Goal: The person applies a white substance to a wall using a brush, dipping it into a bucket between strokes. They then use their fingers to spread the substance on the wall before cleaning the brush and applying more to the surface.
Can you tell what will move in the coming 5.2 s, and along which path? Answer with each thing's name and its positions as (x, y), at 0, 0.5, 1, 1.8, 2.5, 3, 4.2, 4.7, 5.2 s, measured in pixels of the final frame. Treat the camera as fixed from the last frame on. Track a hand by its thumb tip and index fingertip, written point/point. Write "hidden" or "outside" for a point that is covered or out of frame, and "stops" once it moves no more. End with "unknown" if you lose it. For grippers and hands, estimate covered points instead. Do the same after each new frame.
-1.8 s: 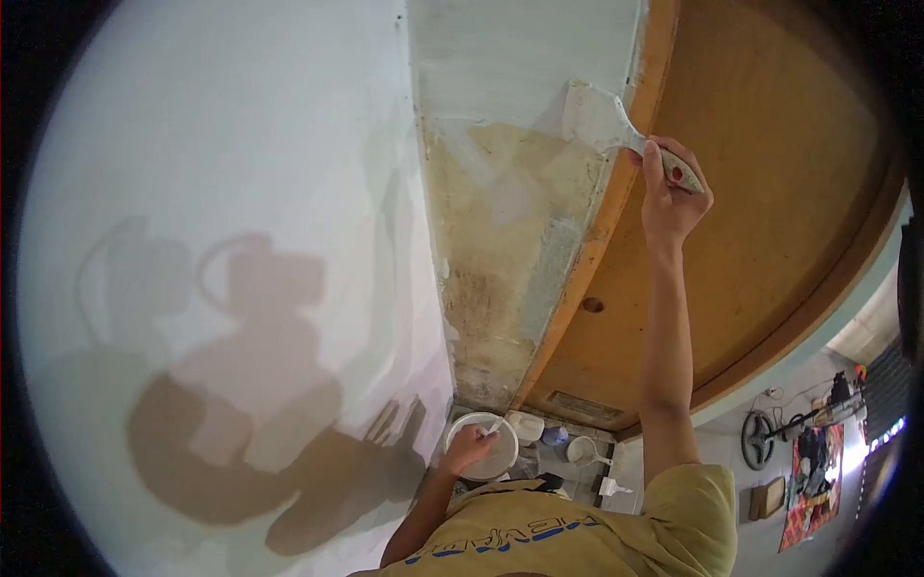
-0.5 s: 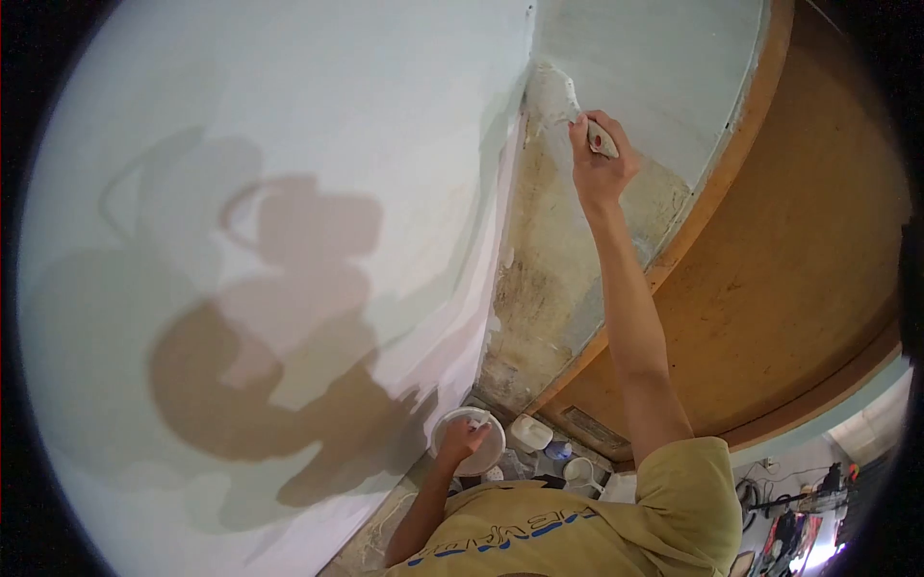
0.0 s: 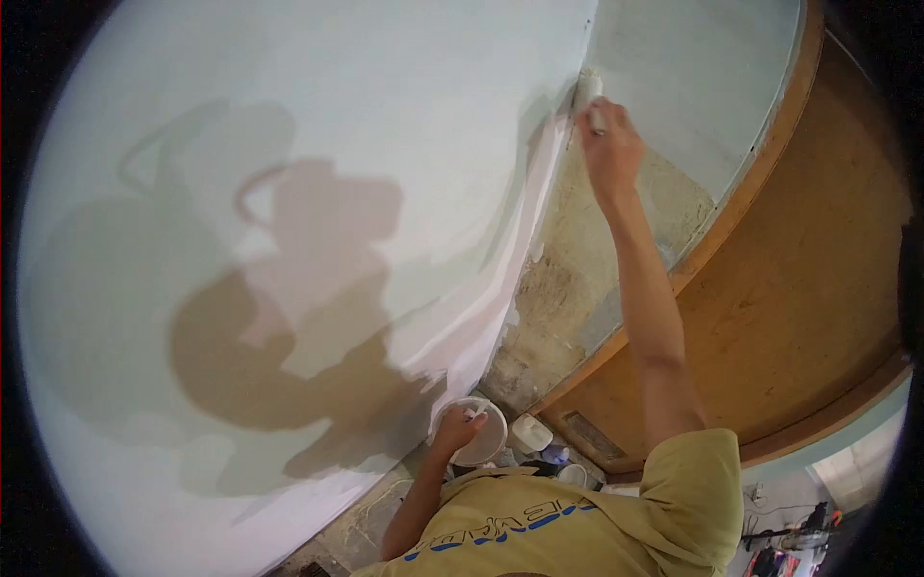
white paintbrush: (591, 98) (608, 115) (601, 121) (609, 110) (745, 182) (753, 167) (704, 148) (770, 200) (635, 102)
white paint bucket with handle: (472, 431) (474, 432) (480, 425) (489, 413) (504, 422) (506, 426) (529, 428) (507, 430) (502, 431)
left hand: (484, 413)/(474, 413) (496, 417)/(477, 421) (499, 412)/(480, 420) (508, 398)/(489, 408) (525, 413)/(505, 415) (527, 412)/(505, 416) (547, 424)/(530, 426) (534, 421)/(516, 424) (519, 420)/(500, 427)
right hand: (583, 117)/(591, 106) (616, 120)/(624, 119) (603, 130)/(611, 127) (618, 114)/(626, 113) (763, 198)/(763, 194) (767, 192)/(771, 185) (688, 183)/(694, 180) (780, 228)/(784, 218) (655, 108)/(652, 104)

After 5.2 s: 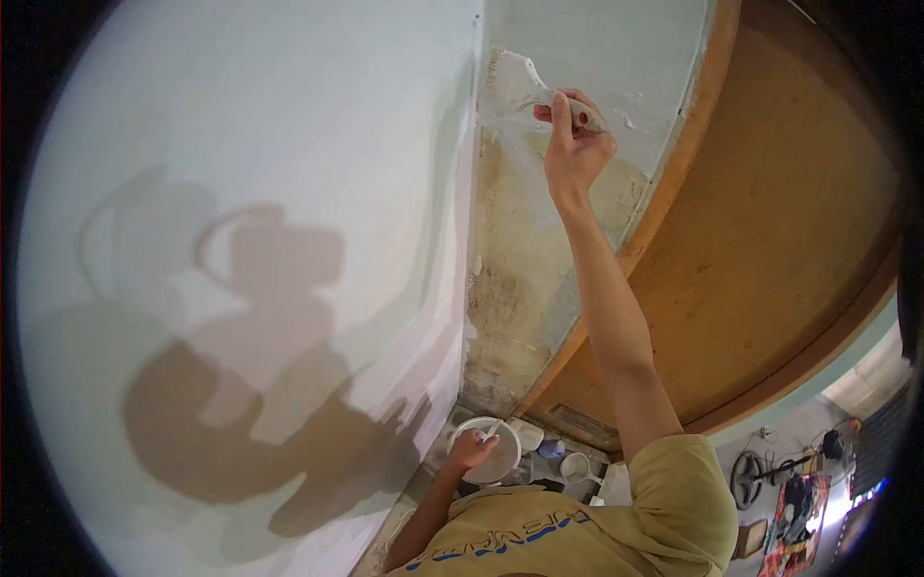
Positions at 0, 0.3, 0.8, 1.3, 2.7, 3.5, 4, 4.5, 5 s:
white paintbrush: (537, 92) (530, 88) (670, 144) (719, 161) (705, 172) (539, 139) (691, 212) (641, 361) (623, 373)
white paint bucket with handle: (485, 450) (467, 454) (482, 440) (500, 447) (492, 444) (478, 441) (498, 445) (510, 440) (501, 413)
left hand: (498, 436)/(482, 446) (486, 433)/(472, 439) (495, 426)/(482, 434) (515, 433)/(496, 441) (507, 433)/(487, 442) (499, 428)/(481, 441) (518, 437)/(498, 443) (517, 432)/(508, 429) (511, 407)/(503, 403)
right hand: (560, 93)/(557, 90) (553, 86)/(549, 86) (695, 153)/(690, 146) (747, 177)/(743, 169) (734, 190)/(730, 182) (553, 144)/(553, 139) (708, 228)/(709, 219) (658, 369)/(655, 365) (637, 377)/(634, 374)

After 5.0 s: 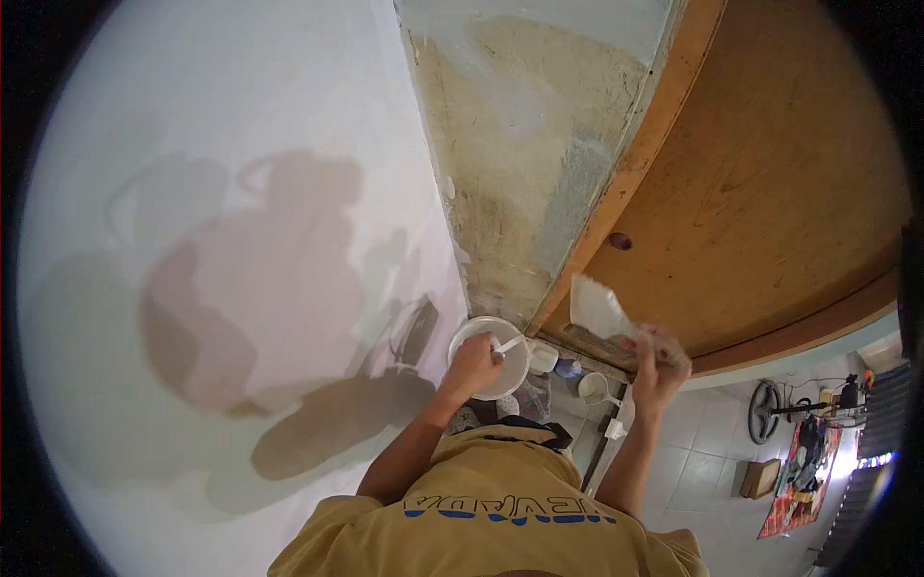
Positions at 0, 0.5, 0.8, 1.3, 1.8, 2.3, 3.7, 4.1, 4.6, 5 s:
white paintbrush: (624, 326) (595, 57) (595, 54) (485, 55) (558, 56) (717, 50) hidden hidden hidden hidden
white paint bucket with handle: (489, 358) (482, 379) (473, 383) (466, 366) (467, 378) (477, 370) (471, 389) stops
left hand: (499, 351)/(491, 346) (485, 370)/(476, 365) (479, 371)/(471, 366) (471, 361)/(461, 359) (472, 364)/(464, 363) (481, 364)/(475, 359) (474, 372)/(468, 368) stops
right hand: (640, 333)/(637, 328) (631, 56)/(623, 57) (632, 52)/(625, 57) (496, 62)/(505, 53) (574, 69)/(583, 61) (755, 89)/(744, 82) unknown

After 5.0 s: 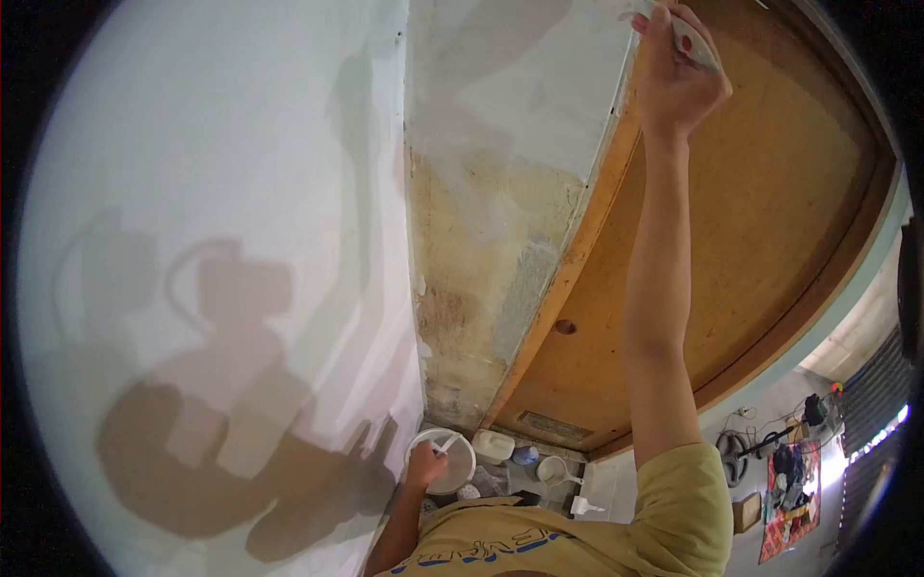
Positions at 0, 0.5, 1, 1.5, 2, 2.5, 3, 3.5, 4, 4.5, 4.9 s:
white paintbrush: (648, 10) (653, 6) (711, 19) (708, 3) (683, 2) (678, 7) outside outside (741, 58) (447, 42) (653, 139)
white paint bucket with handle: (440, 462) (437, 463) (440, 462) (441, 463) (443, 465) (443, 464) (431, 466) (413, 476) (434, 459) stops
left hand: (443, 451)/(435, 448) (442, 450)/(434, 449) (444, 451)/(437, 450) (444, 451)/(439, 450) (447, 453)/(439, 452) (446, 452)/(438, 450) (433, 454)/(426, 454) (419, 460)/(412, 457) (437, 454)/(431, 453) (445, 454)/(440, 454) (446, 453)/(440, 453)
right hand: (656, 11)/(652, 12) (673, 9)/(668, 13) (726, 17)/(726, 23) outside/(719, 4) outside/(709, 17) outside/(702, 3) outside outside (782, 75)/(775, 71) (459, 30)/(459, 35) (677, 144)/(674, 143)

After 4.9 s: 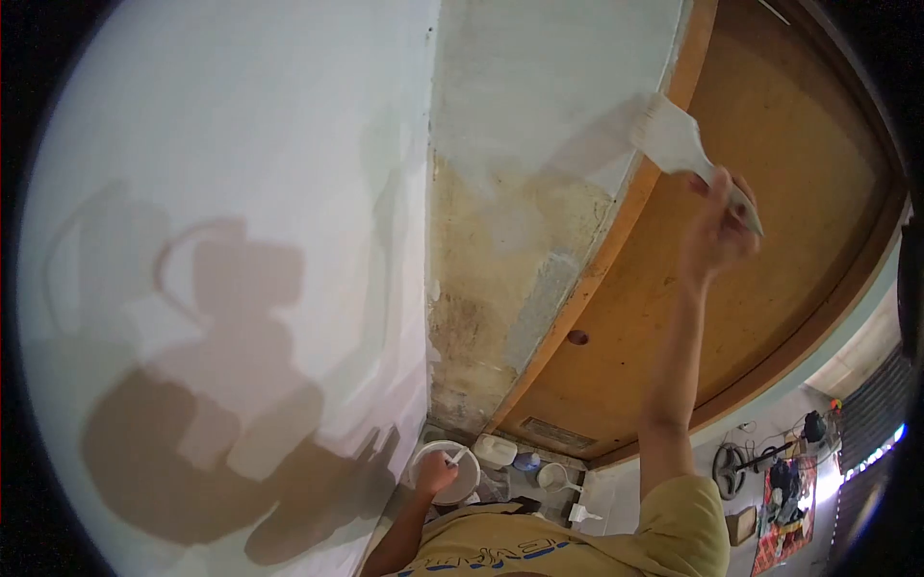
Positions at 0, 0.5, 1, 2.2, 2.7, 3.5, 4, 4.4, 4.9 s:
white paintbrush: (699, 162) (493, 103) (653, 174) (503, 165) (656, 265) (510, 199) (477, 218) (458, 153) (600, 222)
white paint bucket with handle: (445, 472) (459, 467) (471, 468) (441, 473) (460, 465) (439, 468) (448, 465) (444, 471) (440, 466)
left hand: (455, 462)/(448, 463) (470, 460)/(460, 455) (476, 460)/(467, 456) (459, 460)/(446, 465) (473, 460)/(459, 461) (458, 455)/(443, 459) stops
right hand: (724, 170)/(719, 168) (510, 97)/(512, 96) (676, 181)/(672, 175) (514, 165)/(520, 160) (679, 282)/(677, 273) (513, 215)/(524, 199) (481, 230)/(490, 217) (464, 152)/(472, 147) (609, 229)/(611, 223)

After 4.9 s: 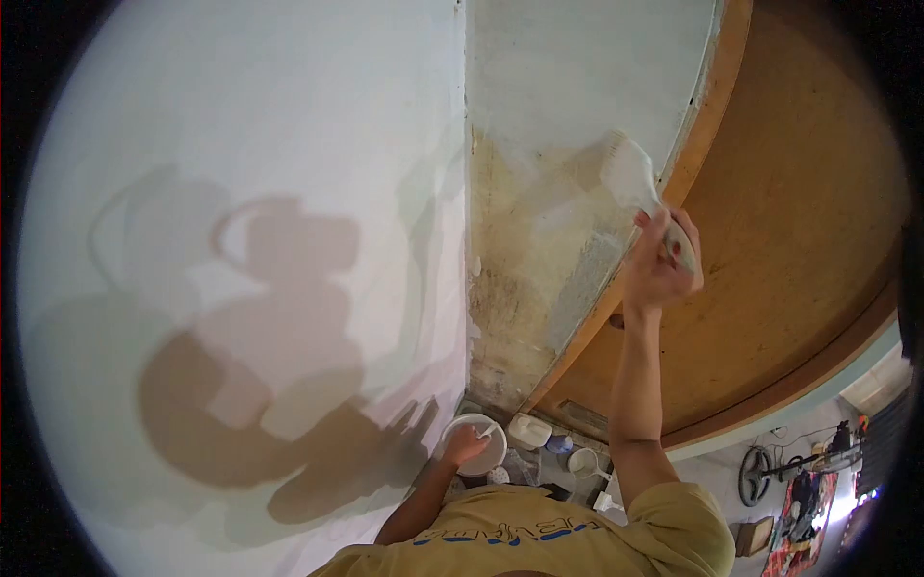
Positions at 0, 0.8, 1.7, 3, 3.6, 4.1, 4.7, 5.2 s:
white paintbrush: (651, 202) (555, 137) (684, 352) (706, 202) (608, 123) (585, 114) (755, 217) (640, 427)
white paint bucket with handle: (474, 444) (458, 452) (483, 448) (464, 451) (476, 457) (463, 466) (468, 461) (470, 444)
left hand: (491, 435)/(474, 436) (475, 440)/(458, 446) (490, 443)/(476, 444) (480, 436)/(465, 447) (486, 446)/(470, 450) (480, 449)/(465, 456) (472, 447)/(457, 450) (474, 432)/(463, 427)
right hand: (661, 210)/(663, 204) (564, 142)/(573, 136) (711, 364)/(703, 359) (735, 214)/(730, 206) (632, 122)/(631, 118) (612, 120)/(610, 115) (781, 235)/(774, 230) (667, 426)/(662, 429)

